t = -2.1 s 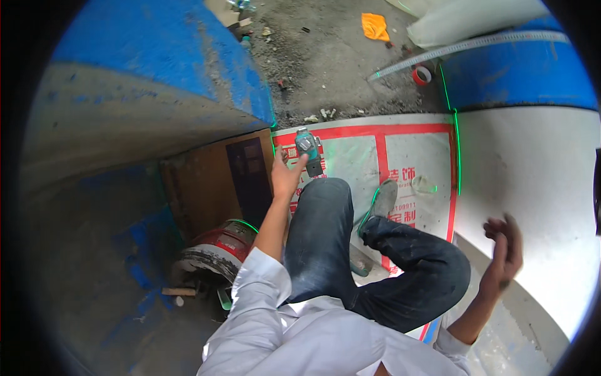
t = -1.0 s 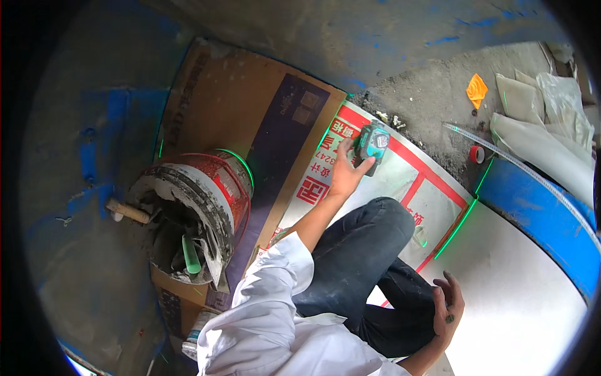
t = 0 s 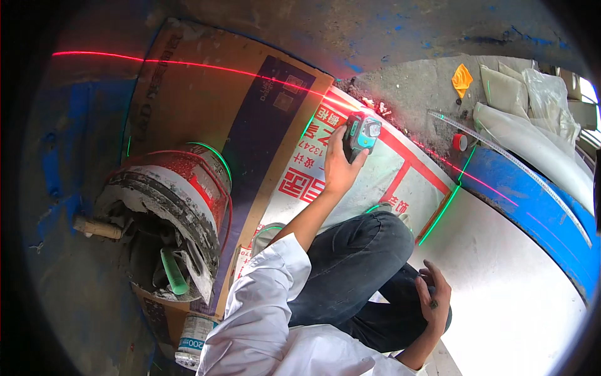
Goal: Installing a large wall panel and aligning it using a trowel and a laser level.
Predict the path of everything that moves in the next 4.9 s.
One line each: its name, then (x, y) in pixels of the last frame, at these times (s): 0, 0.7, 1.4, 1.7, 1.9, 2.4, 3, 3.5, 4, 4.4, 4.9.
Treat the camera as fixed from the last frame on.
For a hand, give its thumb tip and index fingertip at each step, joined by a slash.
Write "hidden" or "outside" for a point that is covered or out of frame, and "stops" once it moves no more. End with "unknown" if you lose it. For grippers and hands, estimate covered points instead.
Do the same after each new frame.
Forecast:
right hand: (418, 279)/(427, 263) (399, 300)/(413, 272) (407, 308)/(421, 278) (407, 311)/(423, 280) (408, 313)/(424, 281) (409, 315)/(424, 285) (409, 313)/(425, 284) (407, 314)/(423, 284) (407, 310)/(423, 278) stops

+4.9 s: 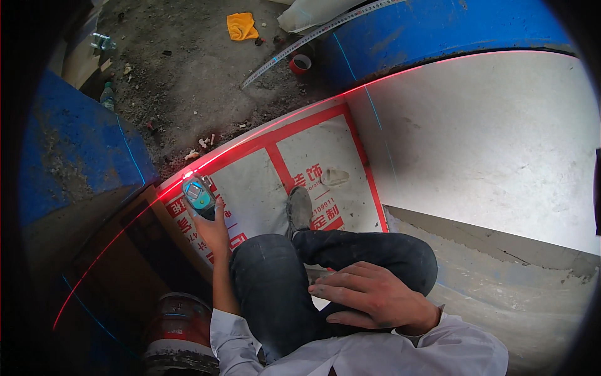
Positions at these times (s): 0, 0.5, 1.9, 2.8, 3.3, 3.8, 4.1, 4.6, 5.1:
teal and black laser level: (199, 196) (199, 196) (200, 194) (190, 186) (189, 187) (188, 187) (189, 190) (191, 188) (192, 186)
left hand: (219, 200)/(185, 197) (219, 200)/(185, 197) (220, 200)/(184, 199) (209, 191)/(180, 189) (214, 195)/(173, 196) (210, 193)/(173, 195) (209, 197)/(177, 197) (214, 192)/(175, 201) (212, 191)/(180, 198)
right hand: (331, 320)/(312, 288) (332, 320)/(313, 288) (341, 321)/(322, 291) (344, 318)/(331, 287) (340, 321)/(327, 290) (336, 321)/(321, 290) (339, 322)/(324, 290) (344, 314)/(330, 280) (339, 284)/(327, 258)

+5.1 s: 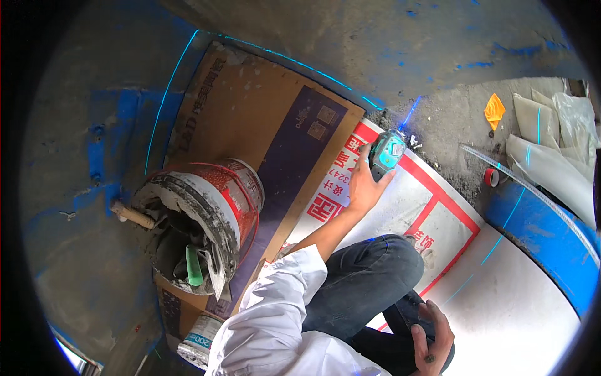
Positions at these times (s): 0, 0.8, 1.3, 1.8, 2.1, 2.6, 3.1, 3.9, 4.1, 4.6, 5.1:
right hand: (419, 326)/(429, 304) (414, 317)/(430, 298) (410, 319)/(427, 299) (411, 318)/(427, 299) (411, 318)/(427, 298) (415, 317)/(430, 295) (410, 318)/(426, 298) (412, 328)/(429, 305) (405, 325)/(423, 302) stops

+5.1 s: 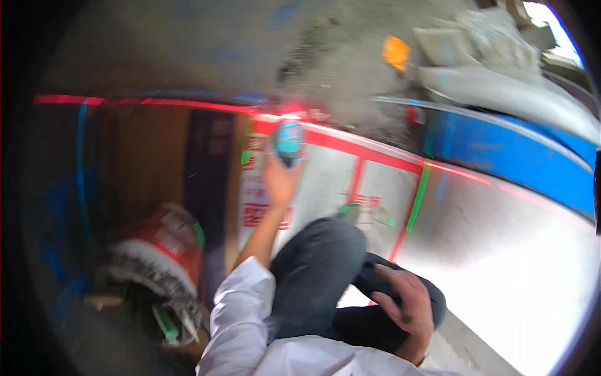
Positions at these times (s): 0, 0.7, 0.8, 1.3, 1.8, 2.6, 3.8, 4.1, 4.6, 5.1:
teal and black laser level: (288, 142) (279, 142) (279, 142) (273, 148) (271, 149) (267, 148) (275, 147) stops
left hand: (304, 158)/(270, 136) (295, 157)/(265, 139) (293, 159)/(266, 140) (288, 161)/(258, 146) (288, 168)/(249, 149) (281, 164)/(249, 145) (289, 163)/(254, 148) stops

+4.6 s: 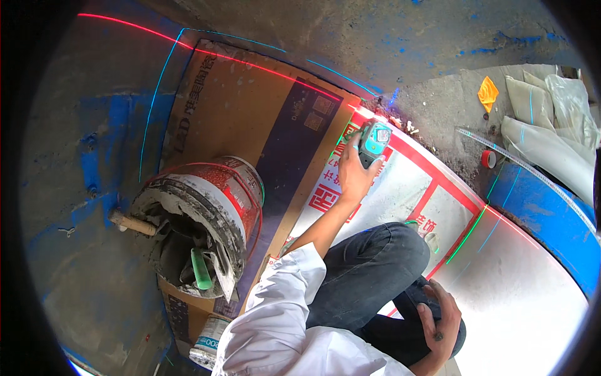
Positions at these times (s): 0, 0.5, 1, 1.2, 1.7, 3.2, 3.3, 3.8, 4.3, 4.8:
teal and black laser level: (375, 143) (373, 141) (369, 142) (358, 138) (360, 137) (373, 139) stops
left hand: (381, 161)/(355, 132) (379, 162)/(352, 133) (373, 160)/(351, 137) (364, 156)/(344, 137) (367, 155)/(348, 137) (380, 153)/(353, 126) stops
right hand: (419, 307)/(434, 283) (417, 310)/(432, 285) (416, 310)/(432, 285) (414, 308)/(428, 284) (407, 316)/(423, 287) (423, 301)/(435, 278) (424, 300)/(436, 277) (419, 303)/(432, 281) stops

